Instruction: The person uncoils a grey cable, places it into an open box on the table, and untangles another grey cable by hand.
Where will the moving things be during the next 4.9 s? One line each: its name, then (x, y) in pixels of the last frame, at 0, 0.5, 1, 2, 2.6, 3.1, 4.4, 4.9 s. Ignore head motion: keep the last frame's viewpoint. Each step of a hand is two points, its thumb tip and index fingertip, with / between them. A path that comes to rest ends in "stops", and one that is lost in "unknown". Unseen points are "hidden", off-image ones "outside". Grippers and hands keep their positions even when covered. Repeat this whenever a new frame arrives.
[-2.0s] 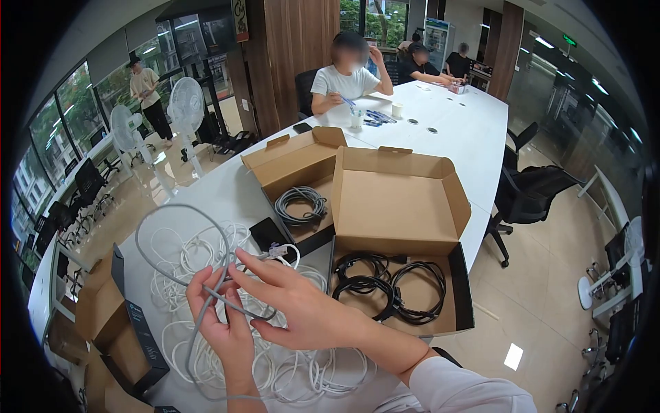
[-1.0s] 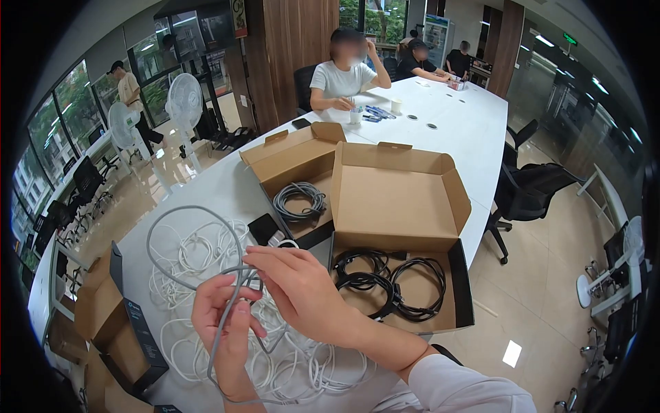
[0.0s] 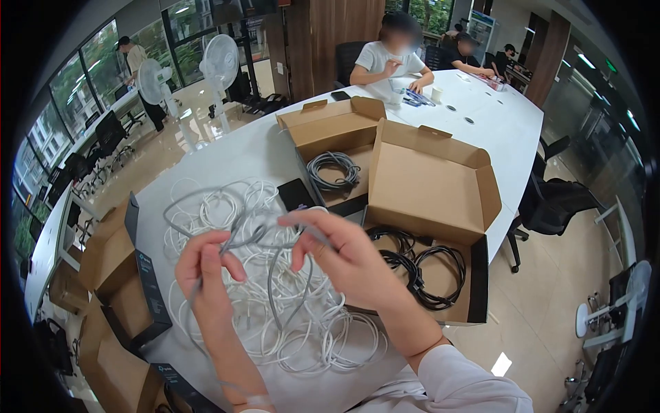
grey ethernet cable: (253, 240) (258, 231) (261, 247) (300, 239) (302, 240) (301, 241) (251, 282) (272, 287)
left hand: (211, 245)/(219, 233) (119, 258)/(120, 241) (164, 251)/(183, 222) (250, 234)/(260, 229) (227, 231)/(240, 225) (240, 232)/(249, 224) (209, 235)/(213, 233) (241, 244)/(242, 232)
right hand: (308, 243)/(291, 207) (363, 182)/(344, 169) (346, 191)/(314, 186) (387, 198)/(360, 182) (380, 193)/(360, 168) (376, 203)/(358, 169) (318, 246)/(316, 214) (305, 289)/(282, 245)

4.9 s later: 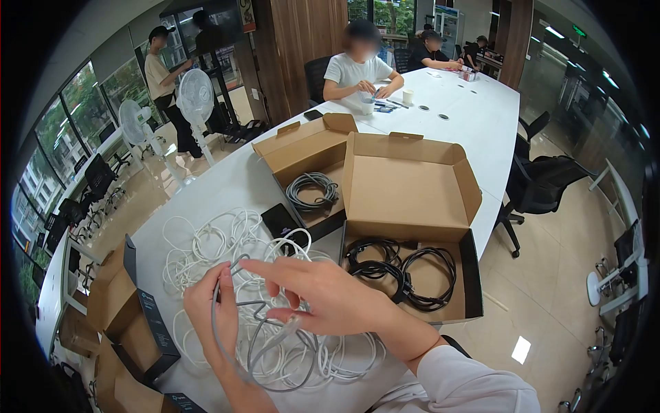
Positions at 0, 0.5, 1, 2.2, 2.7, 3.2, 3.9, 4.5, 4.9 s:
grey ethernet cable: (253, 310) (257, 316) (251, 334) (256, 321) (285, 328) (254, 310) (269, 301) (253, 302) (267, 301)
left hand: (223, 274)/(224, 263) (205, 283)/(211, 265) (213, 283)/(221, 266) (239, 344)/(251, 328) (272, 337)/(278, 336) (250, 323)/(254, 327) (264, 305)/(267, 306) (212, 303)/(221, 289) (260, 298)/(266, 294)
right hand: (278, 308)/(251, 272) (295, 274)/(275, 238) (279, 334)/(263, 324) (277, 316)/(254, 318) (308, 309)/(299, 324) (284, 296)/(248, 274) (263, 298)/(256, 288) (471, 255)/(490, 192) (339, 217)/(325, 198)

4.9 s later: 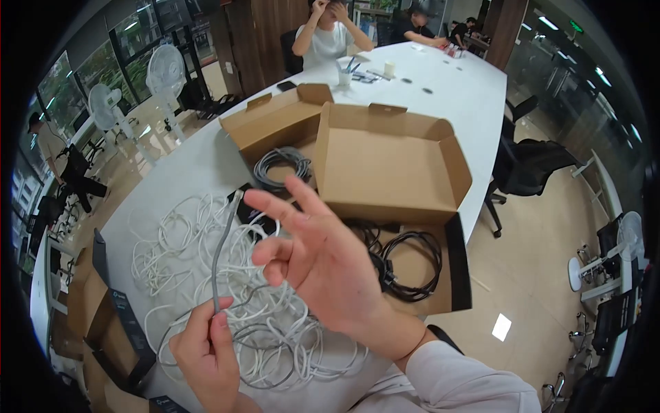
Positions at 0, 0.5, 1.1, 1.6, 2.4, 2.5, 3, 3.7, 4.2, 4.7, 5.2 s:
grey ethernet cable: (225, 315) (234, 312) (218, 333) (217, 303) (199, 308) (202, 314) (208, 311) (205, 305) (198, 335) (206, 328) (233, 278)
left hand: (215, 312)/(223, 305) (228, 311)/(233, 318) (207, 336)/(200, 335) (187, 303)/(182, 301) (121, 313)/(142, 310) (124, 311)/(144, 307) (141, 302)/(153, 291) (162, 317)/(186, 309) (162, 325)/(207, 307) (230, 302)/(204, 275) (156, 302)/(132, 272)
right hand: (304, 212)/(289, 182) (260, 256)/(247, 185) (228, 318)/(207, 296) (246, 266)/(230, 270) (228, 311)/(211, 296) (229, 316)/(216, 303) (253, 275)/(235, 210) (229, 312)/(211, 247) (236, 357)/(208, 328) (246, 352)/(245, 338) (381, 275)/(315, 280)

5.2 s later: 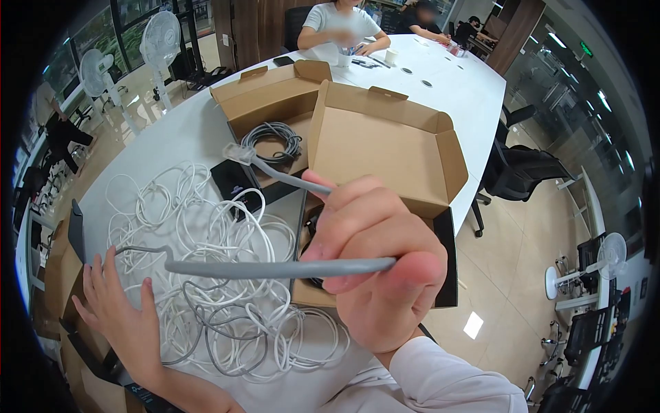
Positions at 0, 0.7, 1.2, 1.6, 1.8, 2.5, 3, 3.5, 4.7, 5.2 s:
grey ethernet cable: (222, 273) (167, 236) (171, 273) (200, 304) (205, 304) (238, 317) (233, 334) (211, 326) (222, 335) (177, 299)
left hand: (129, 285)/(104, 250) (84, 281)/(99, 243) (102, 284)/(124, 240) (143, 292)/(168, 241) (148, 281)/(168, 234) (250, 360)/(237, 286) (258, 366)/(273, 326) (245, 365)/(243, 330) (207, 316)/(231, 307) (108, 261)/(125, 250)
right hand: (423, 277)/(325, 277) (240, 298)/(231, 283) (267, 318)/(217, 299) (276, 313)/(185, 297) (277, 305)/(191, 302) (258, 299)/(218, 255) (249, 298)/(233, 260) (210, 319)/(207, 292) (228, 318)/(198, 274) (225, 300)/(204, 234)

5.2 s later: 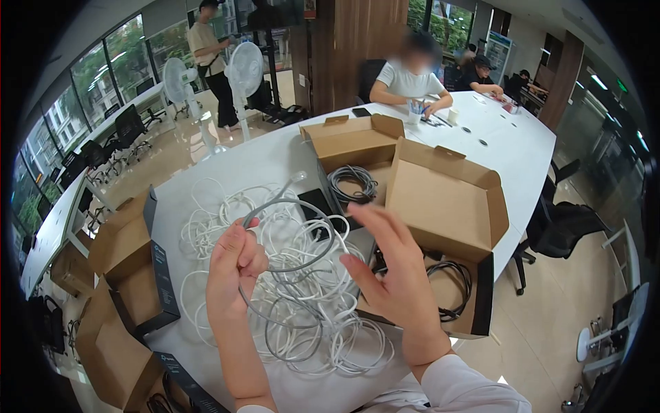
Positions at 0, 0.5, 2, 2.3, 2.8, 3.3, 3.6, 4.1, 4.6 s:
grey ethernet cable: (289, 268) (254, 271) (304, 249) (310, 253) (320, 275) (319, 279) (322, 277) (254, 254) (227, 254)
left hand: (237, 228)/(255, 224) (191, 239)/(206, 213) (267, 226)/(279, 235) (287, 242)/(289, 236) (296, 261)/(296, 255) (289, 274)/(303, 258) (300, 271)/(303, 261) (197, 234)/(202, 234) (177, 242)/(178, 241)
right hand: (344, 263)/(351, 216) (295, 360)/(276, 320) (348, 230)/(341, 262) (336, 270)/(339, 292) (351, 274)/(356, 293) (342, 261)/(339, 269) (350, 242)/(346, 251) (317, 282)/(311, 261) (261, 299)/(254, 290)

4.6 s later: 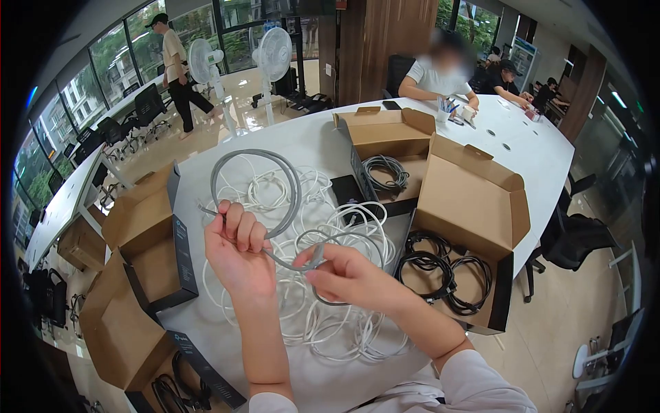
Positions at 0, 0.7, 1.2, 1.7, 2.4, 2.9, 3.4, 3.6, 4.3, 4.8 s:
grey ethernet cable: (278, 227) (333, 220) (360, 199) (345, 187) (365, 193) (370, 201) (358, 207) (366, 211) stops
left hand: (221, 212)/(223, 210) (294, 216)/(301, 217) (324, 223)/(332, 225) (342, 225)/(317, 179) (354, 229)/(340, 213) (345, 222)/(348, 212) (326, 225)/(333, 209) (328, 224)/(334, 212) (350, 217)/(344, 203) (344, 221)/(342, 208)
right hand: (310, 276)/(301, 266) (374, 194)/(363, 179) (390, 193)/(378, 171) (382, 242)/(370, 216) (413, 229)/(395, 208) (411, 213)/(391, 197) (397, 224)/(377, 192) (394, 218)/(369, 198) (385, 197)/(365, 193) (377, 204)/(373, 218)

